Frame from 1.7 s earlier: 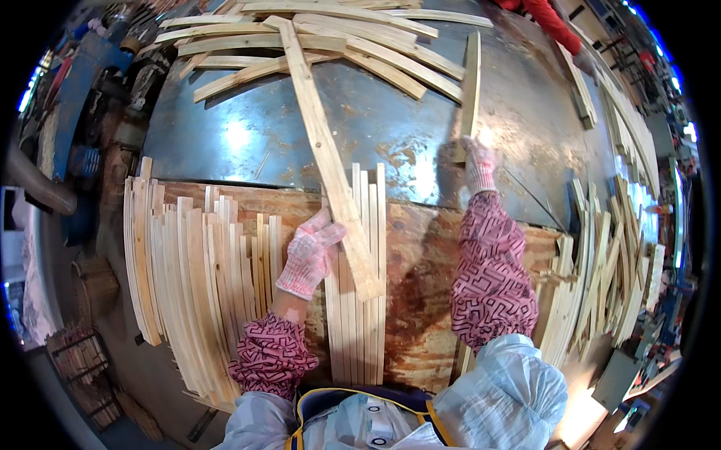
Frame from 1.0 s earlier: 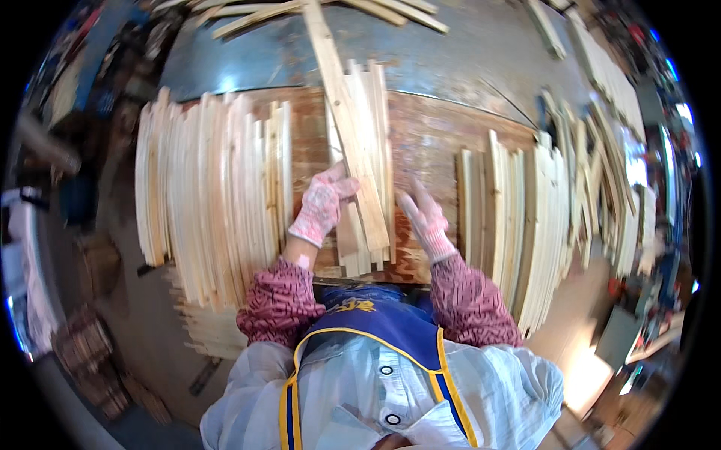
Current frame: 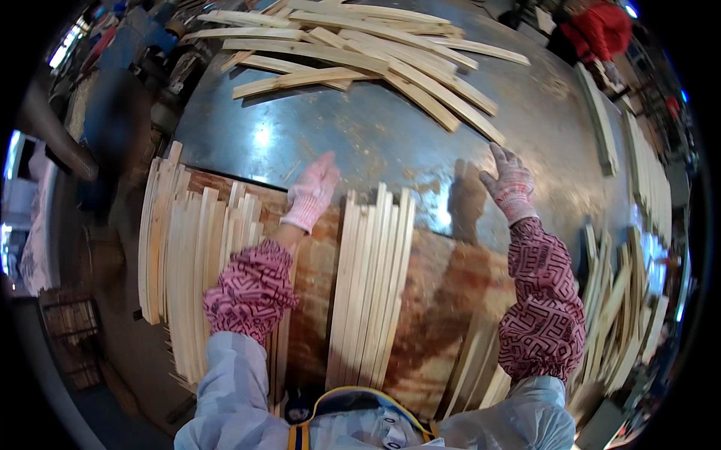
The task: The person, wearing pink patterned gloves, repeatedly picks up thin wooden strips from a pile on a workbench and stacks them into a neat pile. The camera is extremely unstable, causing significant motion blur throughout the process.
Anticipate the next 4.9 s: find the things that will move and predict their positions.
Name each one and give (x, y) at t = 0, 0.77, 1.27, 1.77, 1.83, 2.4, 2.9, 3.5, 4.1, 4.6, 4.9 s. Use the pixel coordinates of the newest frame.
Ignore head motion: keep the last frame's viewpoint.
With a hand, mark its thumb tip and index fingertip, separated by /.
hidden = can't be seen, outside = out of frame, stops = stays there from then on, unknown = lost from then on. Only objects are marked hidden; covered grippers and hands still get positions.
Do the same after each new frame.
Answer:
tan wooden strip: (299, 79) (321, 151) (301, 314) (336, 332) (336, 332) (336, 332) (336, 332) hidden hidden hidden hidden
reddish wooden strip: hidden (454, 105) (412, 289) (412, 289) (412, 289) (412, 289) (449, 314) (285, 377) (197, 407) (211, 391) (196, 373)
yellowish wooden strip: hidden (423, 102) (450, 317) (348, 332) (349, 327) (226, 295) (225, 291) hidden hidden hidden hidden
pale wooden strip: hidden hidden (432, 343) (422, 390) (422, 390) (422, 390) (422, 390) (422, 390) hidden hidden hidden
left hand: (334, 172)/(325, 155) (300, 172)/(303, 175) (286, 311)/(317, 318) (348, 387)/(347, 377) (343, 383)/(336, 372) (237, 332)/(223, 310) (238, 332)/(222, 312) (203, 355)/(201, 333) (217, 411)/(223, 412) (214, 391)/(219, 391) (215, 387)/(215, 386)
right hand: (484, 177)/(498, 142) (467, 160)/(470, 167) (438, 328)/(440, 333) (343, 341)/(346, 324) (345, 342)/(348, 325) (427, 346)/(438, 332) (445, 335)/(437, 331) (427, 369)/(416, 361) (448, 352)/(474, 339) (447, 352)/(474, 340) (460, 377)/(485, 366)

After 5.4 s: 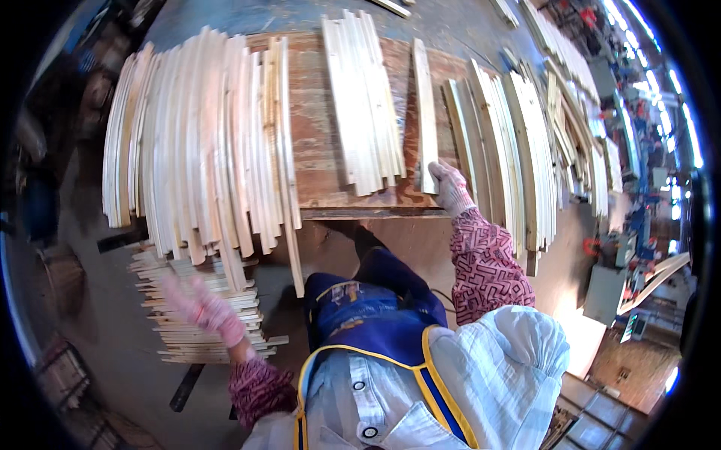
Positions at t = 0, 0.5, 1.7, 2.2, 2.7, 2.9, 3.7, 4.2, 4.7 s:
pale wooden strip: (426, 115) (424, 91) (196, 233) hidden hidden hidden hidden hidden hidden
brown-edged wooden strip: hidden hidden hidden (388, 95) (388, 95) (393, 102) (318, 34) (175, 309) (184, 245)
left hand: (181, 299)/(167, 280) (392, 150)/(376, 133) (227, 221)/(216, 224) (175, 288)/(169, 289) (382, 149)/(341, 115) (377, 152)/(338, 117) (335, 90)/(322, 52) (193, 297)/(190, 302) (213, 230)/(210, 230)
right hand: (426, 172)/(422, 161) (420, 167)/(409, 162) (409, 141)/(412, 128) (394, 109)/(424, 94) (375, 133)/(391, 106) (386, 134)/(384, 123) (389, 103)/(385, 90) (393, 93)/(409, 77) (395, 121)/(414, 112)

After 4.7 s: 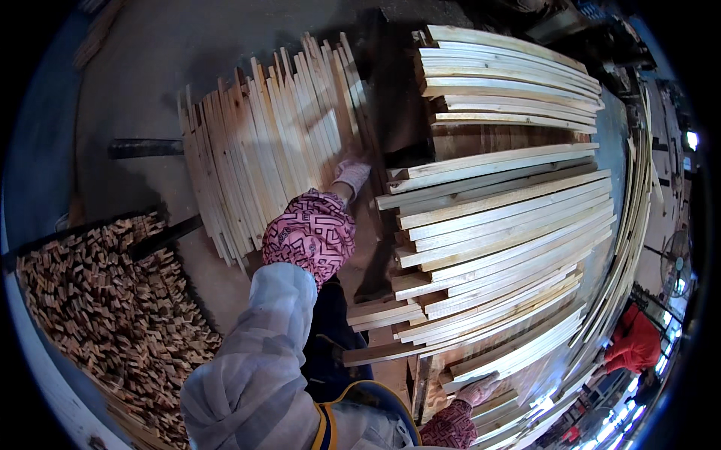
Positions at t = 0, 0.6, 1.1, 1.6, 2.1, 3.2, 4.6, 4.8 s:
bundle of wooden strips: (520, 349) (523, 345) (527, 339) (512, 377) (491, 352) (513, 389) (488, 434) (476, 434)
thin pale wooden strip: hidden hidden hidden hidden (488, 334) (549, 301) hidden hidden
left hand: (369, 161)/(367, 153) (330, 166)/(304, 124) (480, 349)/(507, 316) (509, 366)/(500, 372) (472, 347)/(481, 325) (519, 308)/(525, 291) (447, 449)/(483, 424) outside/(468, 422)
right hand: (501, 373)/(504, 375) (500, 347)/(514, 361) (500, 356)/(514, 362) (502, 388)/(493, 372) (474, 375)/(473, 367) (545, 396)/(556, 392) (474, 446)/(470, 444) (464, 448)/(461, 447)

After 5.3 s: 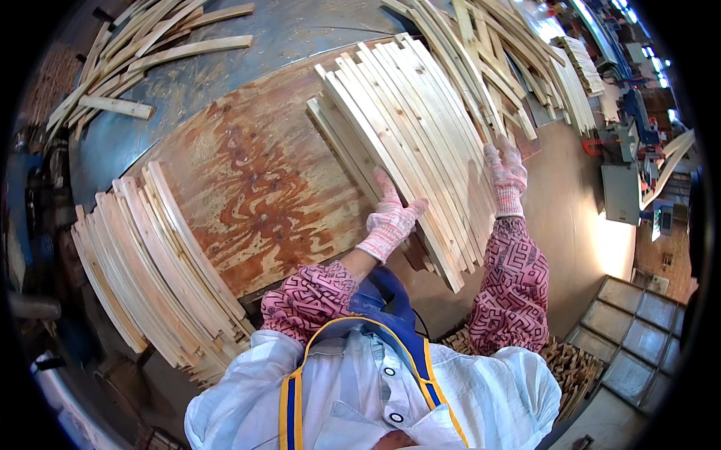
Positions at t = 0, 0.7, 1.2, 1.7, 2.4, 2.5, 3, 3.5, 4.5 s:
pale flat wooden strip: (116, 106) (116, 106) (116, 106) (116, 106) (112, 111) (123, 98) (186, 159) (187, 179) (178, 170)
tan flat wooden strip: hidden hidden hidden (177, 51) (156, 71) (152, 73) (199, 135) (189, 175) (185, 169)
left hand: (421, 202)/(370, 171) (394, 205)/(350, 177) (397, 192)/(355, 165) (365, 177)/(340, 157) (150, 107)/(142, 117) (156, 101)/(158, 102) (225, 190)/(232, 188) (243, 226)/(210, 224) (235, 212)/(207, 199)
right hand: (486, 147)/(500, 136) (412, 215)/(425, 164) (469, 150)/(488, 136) (476, 103)/(482, 96) (224, 78)/(232, 55) (215, 86)/(226, 77) (255, 164)/(251, 178) (225, 94)/(230, 78) (192, 61)/(194, 49)

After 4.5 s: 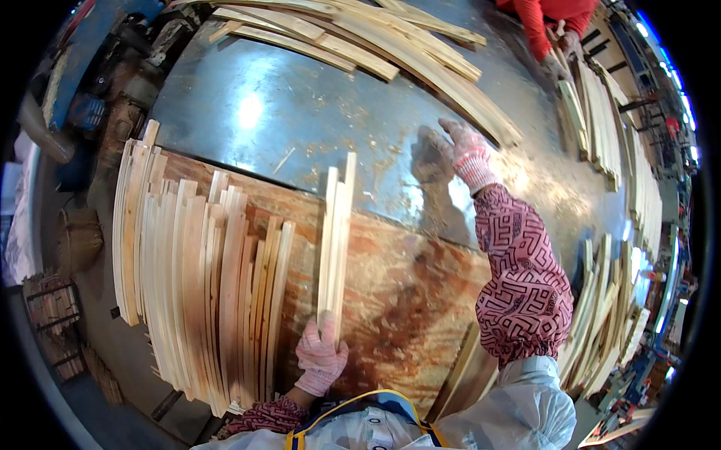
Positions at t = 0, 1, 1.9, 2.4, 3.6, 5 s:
knotted wooden strip: (445, 81) (425, 260) (382, 310) (348, 269) (349, 261) (349, 261)
dark-knotted wooden strip: hidden (487, 183) (487, 183) (499, 116) hidden hidden
yellow wooden strip: hidden hidden hidden hidden (470, 99) (346, 258)
left hand: (343, 344)/(329, 315) (374, 344)/(366, 312) (374, 344)/(368, 321) (330, 364)/(316, 338) (337, 367)/(315, 342) (350, 352)/(336, 328)
right hand: (434, 138)/(443, 120) (444, 345)/(437, 334) (436, 351)/(432, 336) (469, 184)/(484, 177) (455, 181)/(481, 168) (450, 218)/(442, 206)

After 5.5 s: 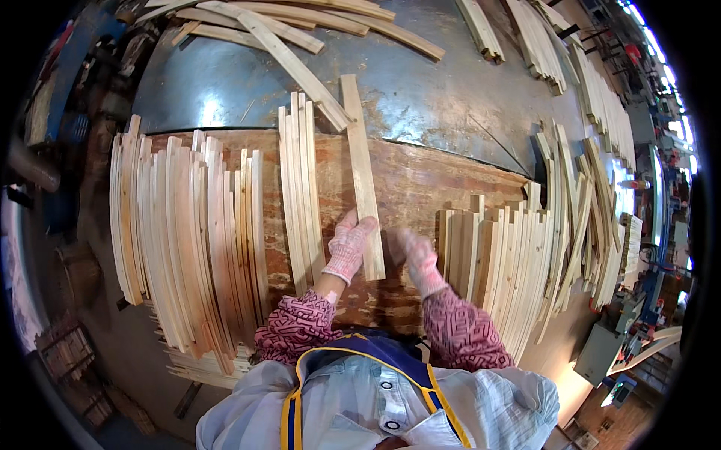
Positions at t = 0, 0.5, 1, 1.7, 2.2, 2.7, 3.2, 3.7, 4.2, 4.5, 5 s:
wide wooden strip: (362, 174) (362, 181) (370, 199) (254, 230) (256, 224) hidden hidden hidden hidden hidden hidden
whitish wooden strip: (297, 67) (294, 68) (422, 136) (409, 158) (390, 194) (315, 180) (316, 185) hidden hidden hidden hidden
pale wooden strip: hidden hidden hidden hidden hidden (364, 37) (362, 142) (328, 180) (328, 180) (328, 180) hidden
light wooden slat: hidden hidden hidden hidden hidden (275, 26) (275, 26) (271, 25) (319, 73) (366, 188) (339, 206)
light wooden slat: hidden hidden hidden hidden hidden hidden hidden hidden (341, 77) (390, 201) (567, 193)
left hand: (374, 219)/(372, 209) (371, 234)/(369, 220) (371, 255)/(373, 241) (267, 271)/(247, 259) (271, 257)/(255, 234) (333, 253)/(311, 227) (333, 246)/(306, 220) (343, 247)/(318, 225) (342, 244)/(316, 223) (377, 235)/(361, 214) (350, 266)/(323, 240)
right hand: (394, 232)/(392, 227) (332, 125)/(340, 107) (371, 211)/(382, 194) (399, 221)/(407, 205) (383, 284)/(376, 271) (387, 106)/(401, 91) (362, 221)/(360, 207) (313, 77)/(319, 52) (373, 115)/(361, 124) (397, 250)/(379, 253) (527, 277)/(535, 268)

